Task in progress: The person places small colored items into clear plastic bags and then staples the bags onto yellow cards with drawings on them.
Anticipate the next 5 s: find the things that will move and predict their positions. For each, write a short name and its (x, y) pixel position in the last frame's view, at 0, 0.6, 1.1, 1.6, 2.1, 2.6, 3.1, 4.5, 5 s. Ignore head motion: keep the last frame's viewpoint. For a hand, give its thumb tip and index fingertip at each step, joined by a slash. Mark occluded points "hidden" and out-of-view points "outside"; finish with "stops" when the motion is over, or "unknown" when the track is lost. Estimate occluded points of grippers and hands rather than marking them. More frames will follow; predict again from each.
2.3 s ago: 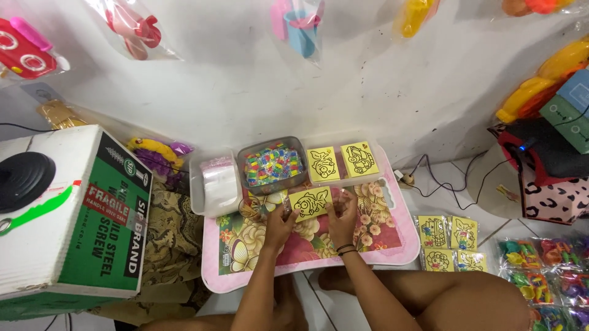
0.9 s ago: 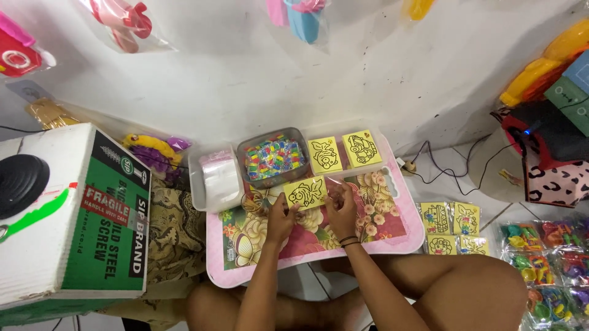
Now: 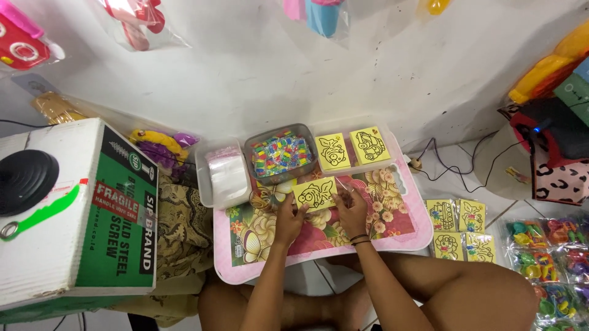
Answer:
clear plastic bag: (326, 193) (321, 193) (322, 195) (320, 194) (321, 193) (316, 194) (314, 195) (307, 197) (306, 196)
left hand: (305, 203)/(303, 192) (304, 201)/(303, 196) (302, 202)/(303, 197) (299, 201)/(300, 195) (299, 202)/(295, 189) (293, 200)/(294, 188) (290, 199)/(292, 189) (292, 194)/(291, 190) (292, 194)/(299, 199)
right hand: (333, 196)/(336, 184) (330, 195)/(333, 183) (339, 193)/(332, 190) (334, 193)/(331, 188) (333, 197)/(330, 185) (340, 192)/(327, 187) (342, 192)/(330, 187) (263, 164)/(283, 179) (275, 167)/(281, 172)

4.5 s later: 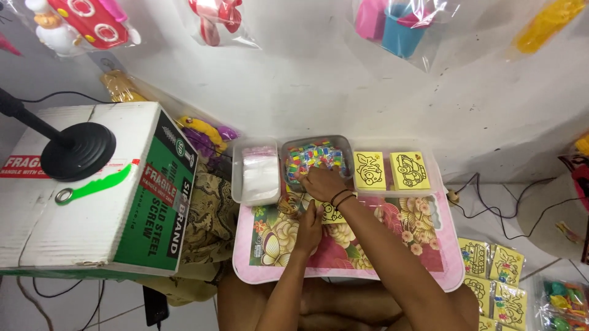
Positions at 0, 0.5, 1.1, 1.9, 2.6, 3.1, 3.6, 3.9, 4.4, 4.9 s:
yellow card with fish drawing: (331, 212) (331, 211) (334, 209) (332, 207) (342, 219) (342, 222) (346, 225) stops
clear plastic bag: (334, 212) (334, 211) (343, 210) (341, 207) (351, 221) (349, 223) (351, 225) stops
small multicolored packet strip: hidden (304, 177) (374, 185) (375, 209) (365, 221) (346, 222) (342, 217) (340, 216) stops
left hand: (320, 206)/(319, 202) (321, 207)/(326, 213) (318, 209)/(321, 204) (316, 208)/(320, 196) (328, 211)/(327, 204) (328, 213)/(332, 204) (333, 219)/(334, 228) (339, 214)/(332, 231) (341, 217)/(330, 236) (338, 219)/(336, 227)
right hand: (297, 171)/(313, 190) (308, 177)/(314, 183) (386, 190)/(387, 185) (381, 214)/(382, 210) (378, 225)/(375, 217) (365, 222)/(368, 202) (355, 217)/(355, 215) (357, 218)/(358, 222) (355, 220)/(358, 219) (352, 217)/(357, 217)

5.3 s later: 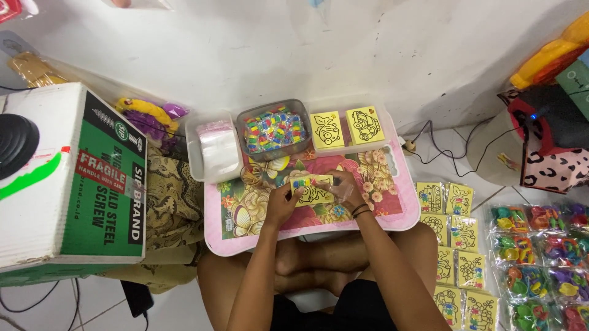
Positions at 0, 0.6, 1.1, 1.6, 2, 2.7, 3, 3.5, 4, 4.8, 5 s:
clear plastic bag: (318, 189) (318, 189) (319, 191) (316, 189) (312, 182) (317, 184) (318, 184) (320, 185) (321, 185) (319, 184) (304, 192)
thin wooden stick: hidden hidden hidden hidden hidden hidden hidden hidden hidden (249, 157) (278, 157)
left hand: (303, 186)/(301, 198) (302, 185)/(300, 199) (304, 184)/(296, 202) (297, 183)/(299, 196) (291, 181)/(293, 197) (289, 190)/(288, 200) (288, 192)/(287, 201) (289, 195)/(287, 203) (288, 195)/(286, 206) (291, 189)/(286, 204) (293, 185)/(289, 201)
right hand: (317, 183)/(319, 179) (315, 186)/(318, 180) (316, 185)/(319, 178) (316, 179)/(322, 181) (361, 163)/(349, 164) (253, 187)/(256, 176) (249, 188)/(253, 178) (253, 188)/(254, 187) (253, 175)/(255, 174) (248, 158)/(253, 159) (276, 156)/(279, 154)

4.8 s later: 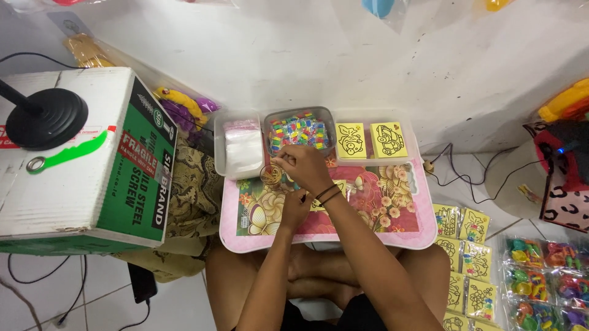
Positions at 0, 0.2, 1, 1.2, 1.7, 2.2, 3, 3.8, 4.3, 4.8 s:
clear plastic bag: (341, 191) (325, 198) (332, 190) stops
thin wooden stick: (279, 157) (305, 160) (377, 177) (379, 170) (378, 177) (378, 175) (384, 178) hidden hidden hidden
left hand: (312, 193)/(306, 207) (316, 189)/(310, 204) stops
right hand: (277, 158)/(282, 159) (304, 159)/(307, 157) (375, 179)/(377, 178) (379, 172)/(379, 171) (378, 179)/(386, 174) (377, 181)/(379, 173) (385, 175)/(385, 183) (382, 177)/(382, 185) (375, 177)/(377, 186) (371, 182)/(373, 184)

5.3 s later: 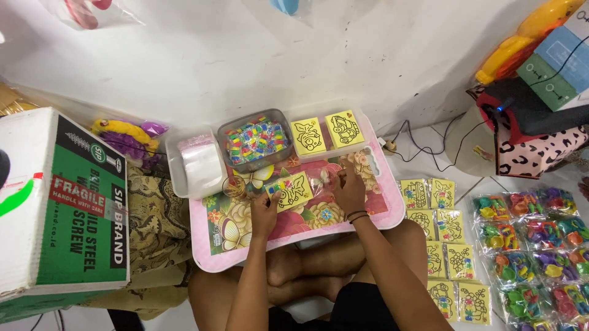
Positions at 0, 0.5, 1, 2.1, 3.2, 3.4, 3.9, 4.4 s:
thin wooden stick: hidden (335, 169) (339, 170) (336, 172) (320, 175) (315, 175) (320, 175) hidden
left hand: (276, 189)/(281, 204) (277, 190)/(282, 202) (277, 189)/(281, 204) (278, 189)/(280, 205) (280, 189)/(285, 197) (278, 189)/(285, 194) (288, 199)/(285, 198) (287, 198)/(284, 198)
right hand: (336, 178)/(341, 161) (334, 174)/(332, 169) (337, 172)/(339, 170) (334, 172)/(338, 174) (313, 190)/(316, 184) (307, 195)/(309, 188) (302, 200)/(303, 192) (305, 198)/(309, 190)

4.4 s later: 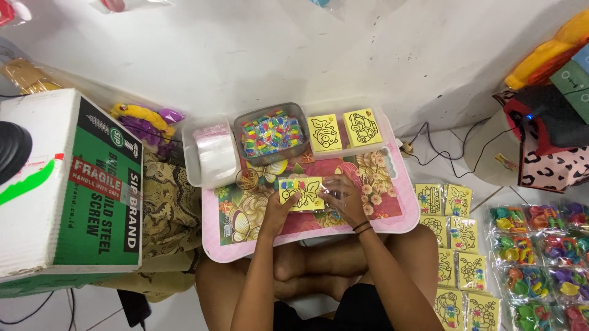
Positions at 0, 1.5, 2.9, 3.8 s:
yellow card with fish drawing: (301, 194) (300, 191) (299, 190) (290, 181)
clear plastic bag: (308, 193) (308, 191) (305, 188) (296, 179)
small multicolored packet strip: (287, 185) (286, 185) (282, 185) (273, 182)
left hand: (299, 194)/(295, 194) (298, 191)/(296, 191) (293, 191)/(291, 188) (286, 187)/(286, 184)
right hand: (318, 195)/(322, 188) (327, 188)/(321, 189) (320, 194)/(319, 171) (312, 207)/(333, 179)

